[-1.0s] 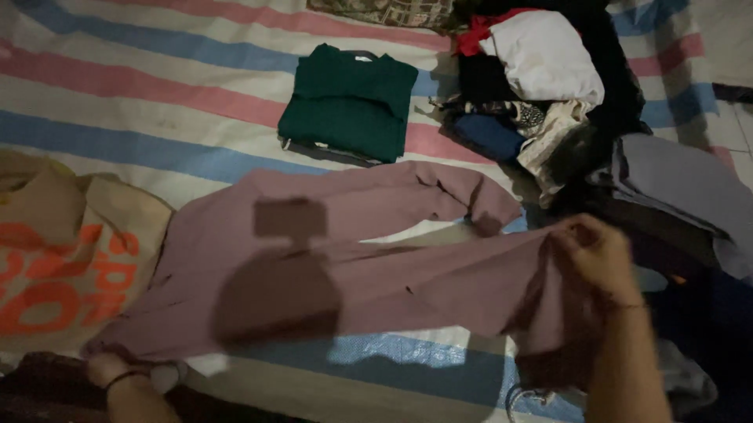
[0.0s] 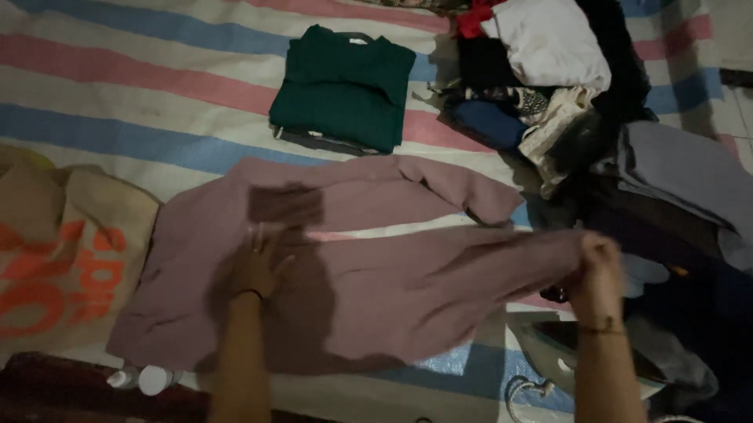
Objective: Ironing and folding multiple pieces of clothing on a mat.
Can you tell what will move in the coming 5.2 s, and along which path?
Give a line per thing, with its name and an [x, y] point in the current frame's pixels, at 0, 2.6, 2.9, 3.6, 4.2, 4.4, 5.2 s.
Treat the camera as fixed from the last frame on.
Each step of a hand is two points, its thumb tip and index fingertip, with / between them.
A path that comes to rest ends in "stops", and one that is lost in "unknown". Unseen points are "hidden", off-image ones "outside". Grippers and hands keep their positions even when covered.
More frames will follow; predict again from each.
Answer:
mauve pink trousers: [318, 270] [341, 283] [328, 277] stops
white and teal clothes iron: [567, 356] hidden [630, 373] [372, 317] [445, 330] [408, 321] [580, 295]
left hand: [291, 255]/[274, 228] [524, 372]/[529, 364] [513, 415]/[516, 404] [237, 327]/[194, 302] [240, 326]/[191, 306] [242, 328]/[190, 302] [238, 324]/[196, 303]

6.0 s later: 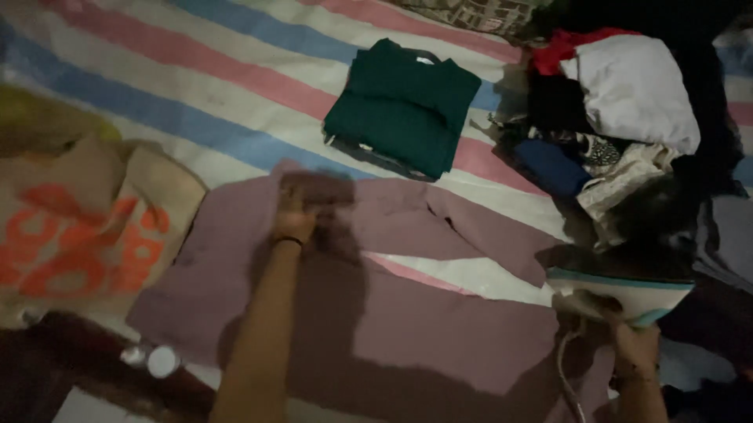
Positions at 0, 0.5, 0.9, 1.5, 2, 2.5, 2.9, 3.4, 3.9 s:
mauve pink trousers: [341, 282] [357, 269] [368, 312] [368, 323] [356, 325] [363, 348] [359, 344] [364, 340] [363, 331]
white and teal clothes iron: [618, 296] [617, 277] stops
left hand: [316, 207]/[307, 188] [287, 189]/[285, 175] [197, 266]/[206, 244] [216, 241]/[182, 218] [110, 335]/[100, 332] [205, 279]/[190, 270] [177, 283]/[165, 276] [343, 272]/[354, 244] [319, 273]/[309, 250]
right hand: [605, 305]/[617, 300] [510, 272]/[519, 245] [556, 315]/[554, 300] [528, 346]/[526, 317] [528, 364]/[525, 335] [554, 378]/[572, 355] [580, 370]/[588, 379] [615, 340]/[619, 334] [603, 302]/[632, 302]

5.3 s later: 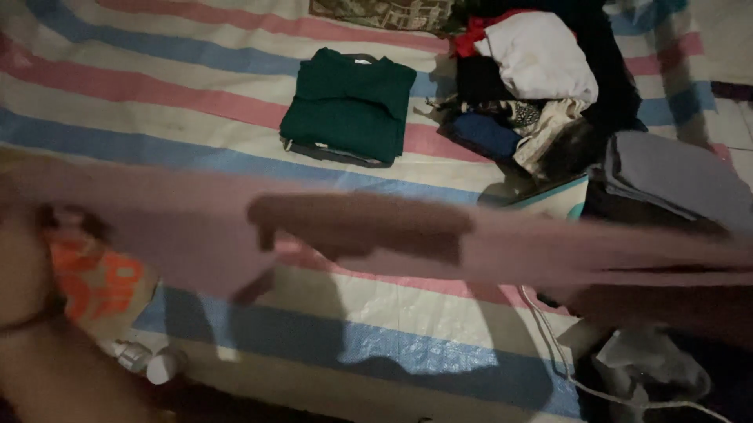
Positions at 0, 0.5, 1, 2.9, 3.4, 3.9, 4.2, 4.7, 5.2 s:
mauve pink trousers: [376, 235] [402, 53] [375, 265] [414, 288] [364, 274] [368, 276] [370, 278] [371, 279] [392, 300]
left hand: [70, 192]/[76, 189] [118, 52]/[115, 33] [248, 272]/[235, 258] [332, 231]/[320, 202] [351, 276]/[349, 271] [363, 296]/[360, 285] [434, 395]/[436, 381] [449, 409]/[449, 392] [403, 384]/[401, 373]

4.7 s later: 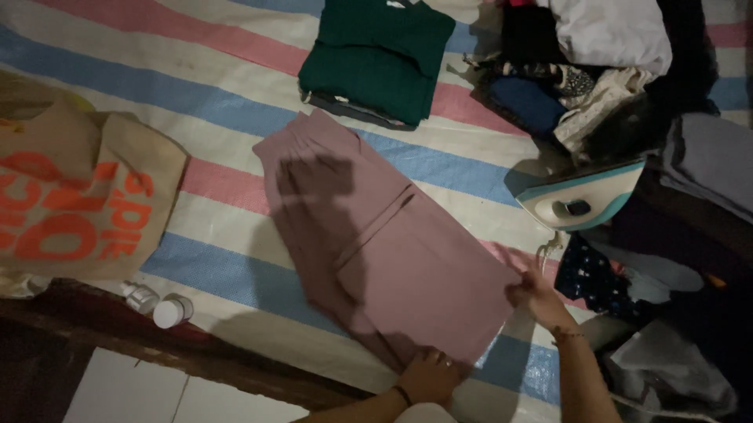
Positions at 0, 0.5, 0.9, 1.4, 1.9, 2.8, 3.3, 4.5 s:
mauve pink trousers: [388, 249] [412, 275] [365, 242] [386, 250] [402, 214] [373, 253] [375, 47] [382, 45]
left hand: [453, 386]/[455, 370] [413, 359]/[412, 349] [313, 231]/[283, 218] [361, 209]/[342, 180] [318, 173]/[332, 154] [354, 291]/[346, 293] [307, 44]/[309, 11] [421, 186]/[418, 160]
right hand: [518, 291]/[519, 270] [557, 288]/[549, 266] [400, 162]/[406, 140] [418, 241]/[425, 220] [399, 285]/[375, 244] [426, 270]/[418, 259] [435, 49]/[439, 11] [439, 175]/[447, 152]

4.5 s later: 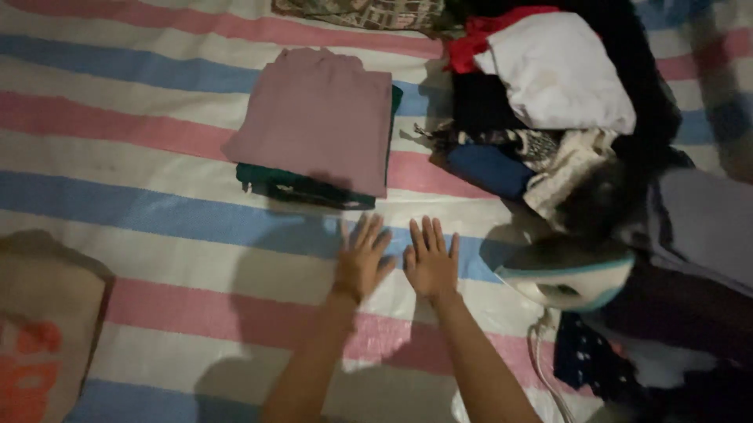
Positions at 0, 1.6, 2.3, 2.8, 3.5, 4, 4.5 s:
lavender grey shirt: [700, 229] hidden [418, 343] [416, 333] [417, 332] [414, 310] [366, 341]
left hand: [392, 262]/[385, 232] outside/[475, 355] [331, 418]/[337, 396] [438, 350]/[452, 310] [381, 361]/[342, 323] [310, 327]/[308, 313] [353, 397]/[343, 367]

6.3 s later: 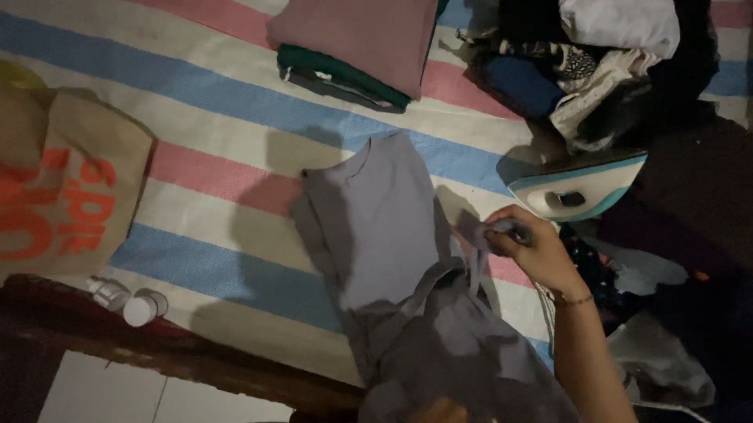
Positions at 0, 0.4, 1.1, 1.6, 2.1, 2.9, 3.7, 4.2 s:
white and teal clothes iron: [576, 190] [576, 190] [576, 190] [576, 190] [576, 190] [489, 258] [416, 276] [440, 272]
lavender grey shirt: [406, 282] [404, 290] [397, 238] [377, 229] [384, 257] [381, 251] stops
right hand: [491, 237]/[488, 225] [439, 258]/[428, 237] [447, 249]/[452, 239] [434, 227]/[456, 231] [429, 264]/[434, 250] [500, 260]/[495, 256] [420, 263]/[428, 238] [448, 262]/[459, 235]

